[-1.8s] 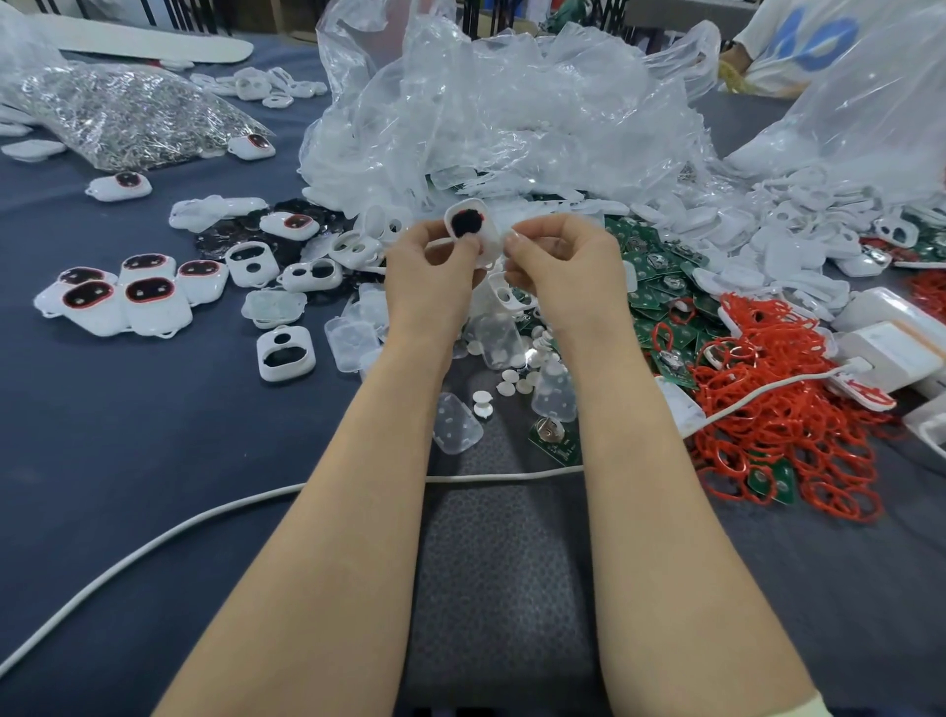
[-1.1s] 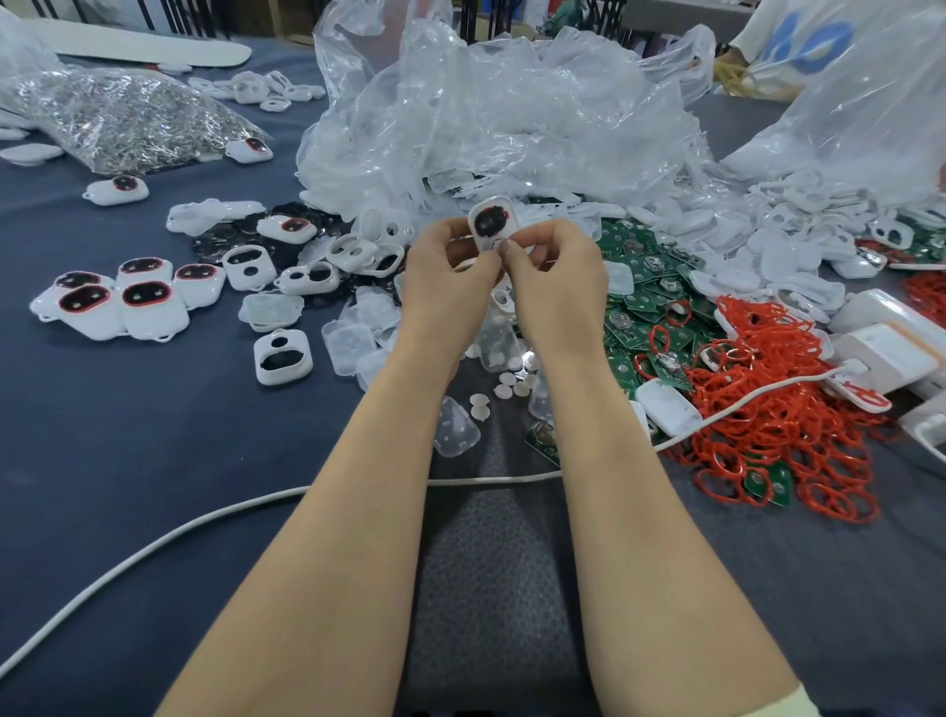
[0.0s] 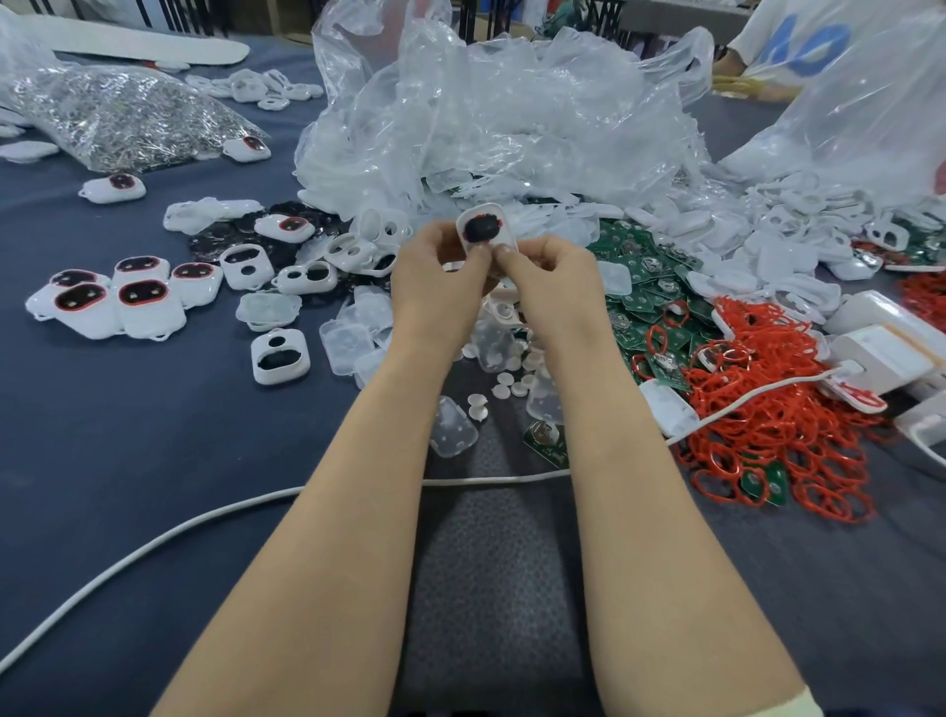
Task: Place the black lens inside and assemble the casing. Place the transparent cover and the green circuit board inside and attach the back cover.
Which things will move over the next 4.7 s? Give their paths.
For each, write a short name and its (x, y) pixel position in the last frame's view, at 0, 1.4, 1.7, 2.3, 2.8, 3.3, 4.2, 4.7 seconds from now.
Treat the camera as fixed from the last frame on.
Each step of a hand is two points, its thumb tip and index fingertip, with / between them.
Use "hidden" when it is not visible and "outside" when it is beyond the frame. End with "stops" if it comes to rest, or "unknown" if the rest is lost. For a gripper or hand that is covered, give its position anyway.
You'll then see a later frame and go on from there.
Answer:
white casing with black lens: (485, 232) (431, 232) (442, 234) (495, 256) stops
transparent plastic cover: (494, 344) (501, 328) (489, 308) (547, 226) (534, 229) (502, 257) stops
left hand: (485, 243)/(483, 236) (424, 222)/(422, 228) (439, 240)/(440, 228) (494, 265)/(487, 238) (461, 239)/(490, 242) (455, 221)/(498, 240) (459, 219)/(499, 236) (498, 251)/(491, 236)
right hand: (497, 240)/(495, 254) (502, 328)/(527, 304) (499, 311)/(517, 316) (555, 233)/(560, 228) (556, 224)/(556, 227) (525, 237)/(518, 222) (523, 238)/(521, 237) (523, 238)/(520, 242)

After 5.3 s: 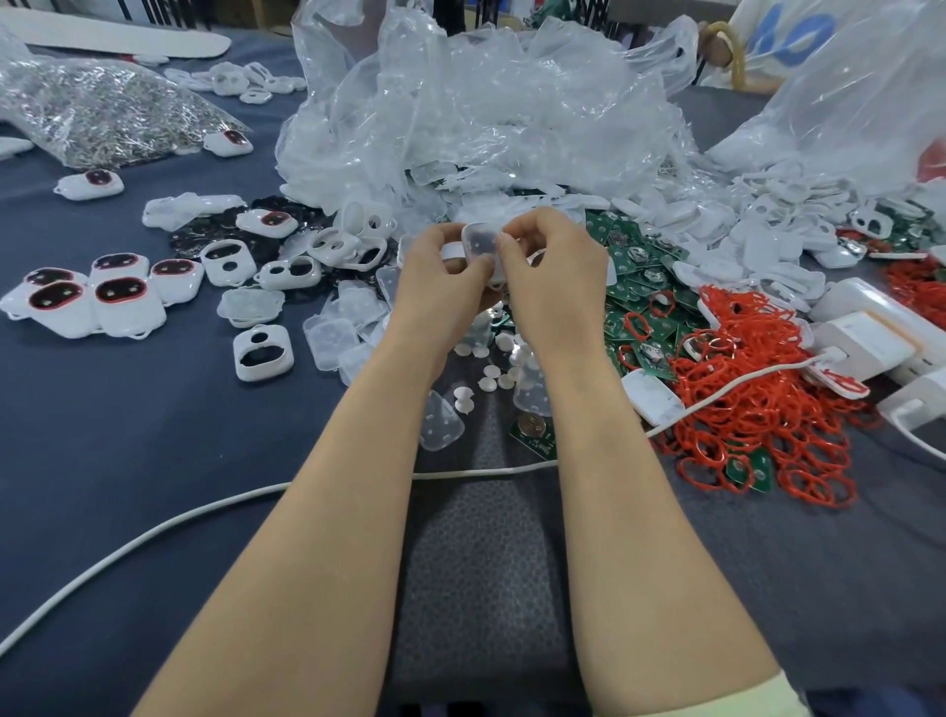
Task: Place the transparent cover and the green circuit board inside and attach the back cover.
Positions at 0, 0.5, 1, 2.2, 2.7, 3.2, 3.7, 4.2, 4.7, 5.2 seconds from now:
white casing with black lens: (482, 251) (484, 247) (482, 246) (497, 256) (441, 228) (439, 243) (457, 249) (474, 259) (474, 264) (492, 278)
transparent plastic cover: (483, 250) (484, 244) (482, 243) (497, 255) (441, 228) (439, 243) (457, 249) (474, 259) (474, 264) (492, 276)
green circuit board: hidden hidden hidden hidden hidden hidden (594, 306) (595, 265) (521, 245) (527, 245)
left hand: (484, 257)/(474, 229) (488, 257)/(476, 227) (494, 253)/(478, 225) (497, 270)/(500, 245) (435, 226)/(435, 218) (440, 235)/(442, 229) (457, 239)/(450, 232) (469, 244)/(467, 244) (471, 250)/(473, 243) (473, 259)/(496, 254)
right hand: (505, 231)/(501, 237) (504, 227)/(502, 236) (504, 228)/(500, 234) (506, 231)/(505, 239) (572, 303)/(569, 312) (634, 281)/(608, 257) (590, 310)/(593, 282) (600, 259)/(610, 251) (543, 247)/(541, 229) (547, 230)/(543, 219)

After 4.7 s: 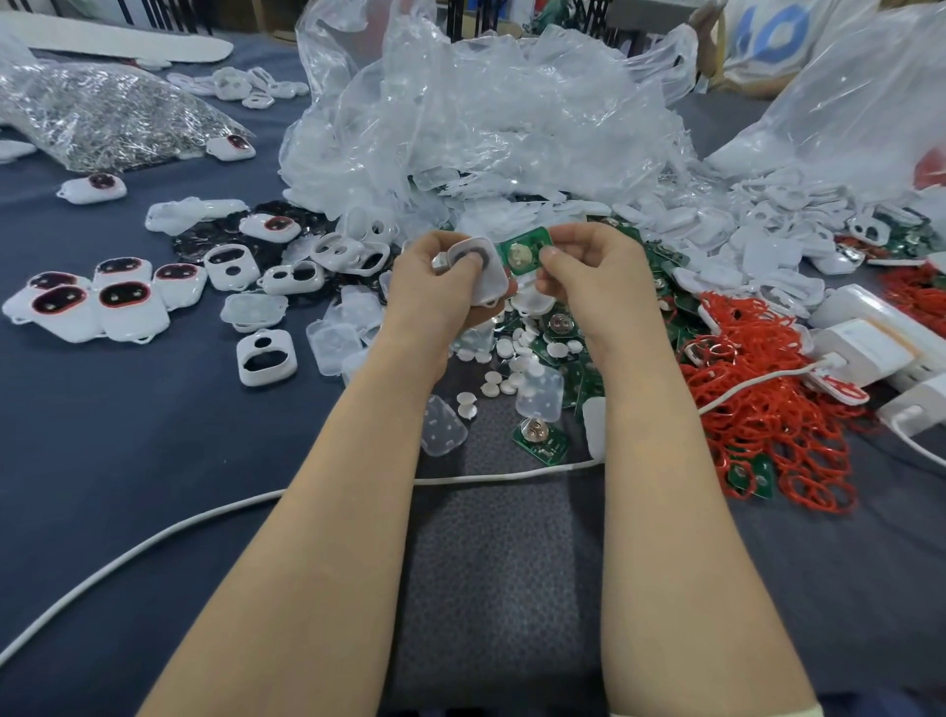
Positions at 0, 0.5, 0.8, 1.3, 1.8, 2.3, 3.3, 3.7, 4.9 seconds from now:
white casing with black lens: (479, 271) (496, 284) (493, 280) (524, 338) (500, 349) stops
transparent plastic cover: (479, 271) (496, 283) (493, 279) (522, 338) (502, 346) stops
green circuit board: (525, 251) (530, 252) (539, 247) (563, 248) (528, 252) (524, 249) (491, 241) (486, 247) (476, 265)
left hand: (475, 256)/(477, 250) (476, 266)/(500, 261) (484, 264)/(496, 256) (515, 322)/(508, 307) (511, 251)/(518, 269) (510, 250)/(517, 270) (461, 196)/(480, 250) (455, 200)/(463, 272) (456, 212)/(438, 279)
right hand: (547, 254)/(544, 236) (551, 237)/(547, 226) (558, 238)/(558, 234) (576, 246)/(584, 237) (543, 244)/(534, 225) (534, 251)/(530, 235) (508, 238)/(502, 241) (498, 206)/(510, 261) (491, 256)/(481, 269)

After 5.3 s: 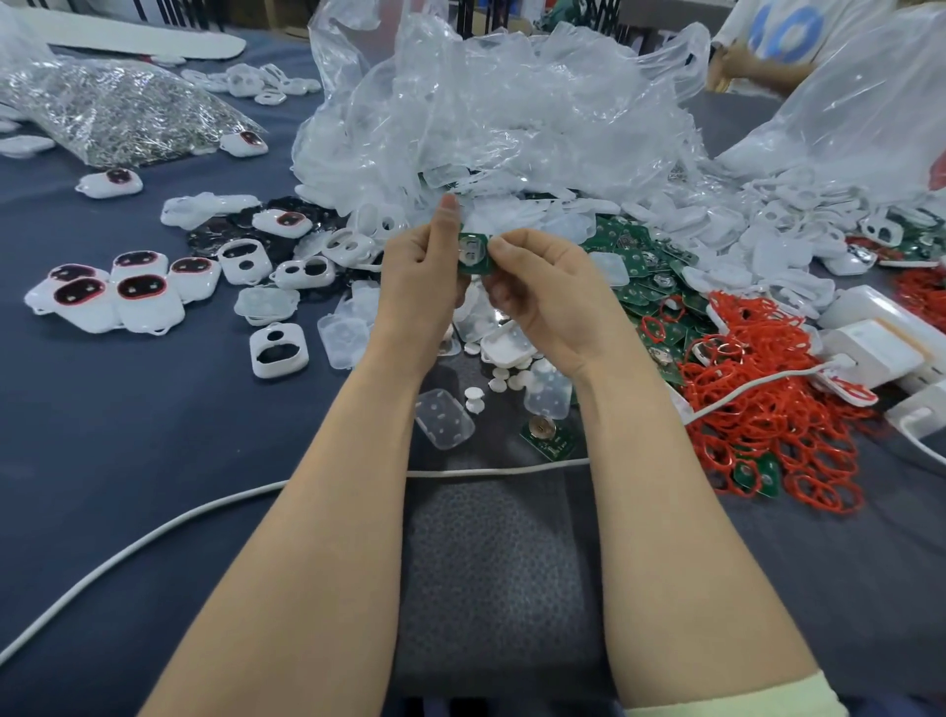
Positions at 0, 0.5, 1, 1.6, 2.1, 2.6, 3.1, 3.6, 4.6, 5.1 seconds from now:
green circuit board: (473, 253) (459, 246) (462, 247) (464, 256) (469, 254) (470, 252) (470, 252) (470, 249) (483, 242) (491, 239)
left hand: (446, 197)/(449, 267) (432, 195)/(454, 253) (435, 199)/(448, 256) (435, 196)/(443, 266) (447, 189)/(434, 260) (443, 189)/(445, 260) (442, 198)/(436, 271) (441, 197)/(438, 269) (470, 220)/(482, 255) (482, 223)/(498, 245)
right hand: (484, 249)/(480, 259) (470, 242)/(469, 254) (473, 241)/(474, 253) (475, 250)/(473, 258) (472, 248)/(471, 254) (474, 248)/(468, 252) (488, 251)/(477, 257) (487, 244)/(479, 263) (501, 239)/(496, 270) (505, 236)/(507, 275)

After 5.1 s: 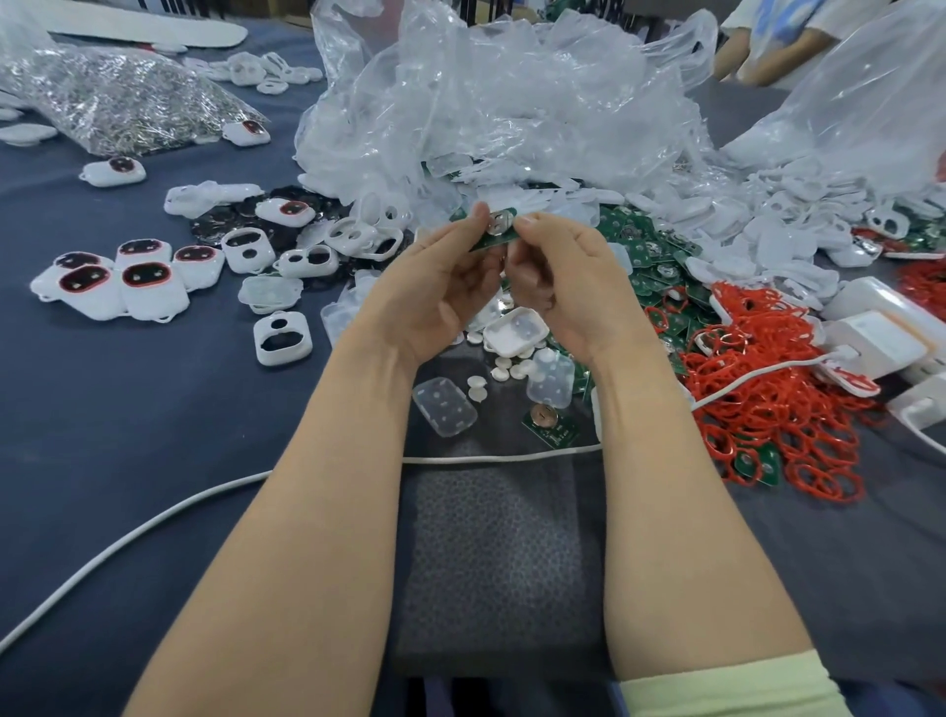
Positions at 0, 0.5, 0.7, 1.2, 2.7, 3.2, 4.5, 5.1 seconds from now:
white casing with black lens: (514, 331) (514, 331) (514, 331) (514, 331) (500, 255) (501, 257) (504, 263) (505, 265)
transparent plastic cover: (514, 330) (514, 330) (514, 330) (514, 330) (500, 255) (501, 257) hidden hidden
green circuit board: (497, 226) (470, 213) (474, 213) (519, 235) (552, 231) (534, 226) (506, 255) (505, 255)
left hand: (487, 211)/(504, 233) (459, 199)/(476, 251) (461, 197)/(471, 217) (498, 237)/(520, 243) (507, 256)/(493, 257) (494, 243)/(500, 252) (487, 248)/(507, 248) (484, 251)/(506, 250)
right hand: (510, 223)/(512, 263) (480, 213)/(479, 254) (516, 229)/(513, 261) (511, 235)/(510, 229) (559, 232)/(569, 225) (548, 225)/(546, 199) (517, 241)/(504, 226) (520, 238)/(511, 225)

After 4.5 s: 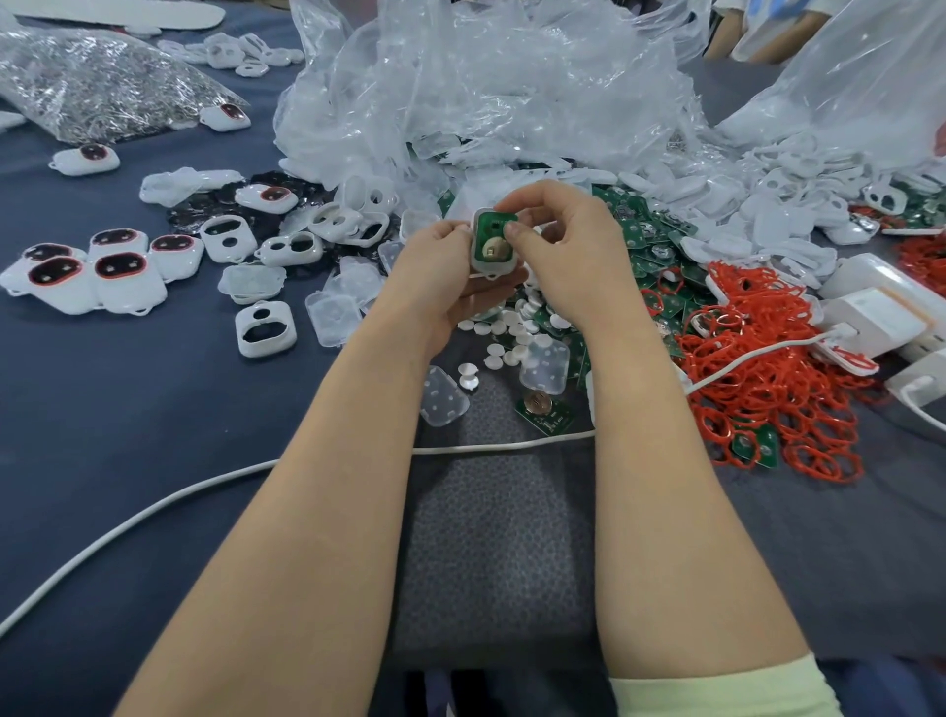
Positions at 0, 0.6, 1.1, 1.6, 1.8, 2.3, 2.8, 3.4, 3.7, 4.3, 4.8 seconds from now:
right hand: (506, 223)/(492, 207) (510, 221)/(499, 207) (524, 209)/(511, 204) (517, 217)/(504, 214) (522, 215)/(506, 212) (520, 215)/(504, 214) (507, 222)/(503, 215) (513, 223)/(507, 213) (523, 214)/(513, 209) (521, 220)/(508, 215) (504, 221)/(505, 205)

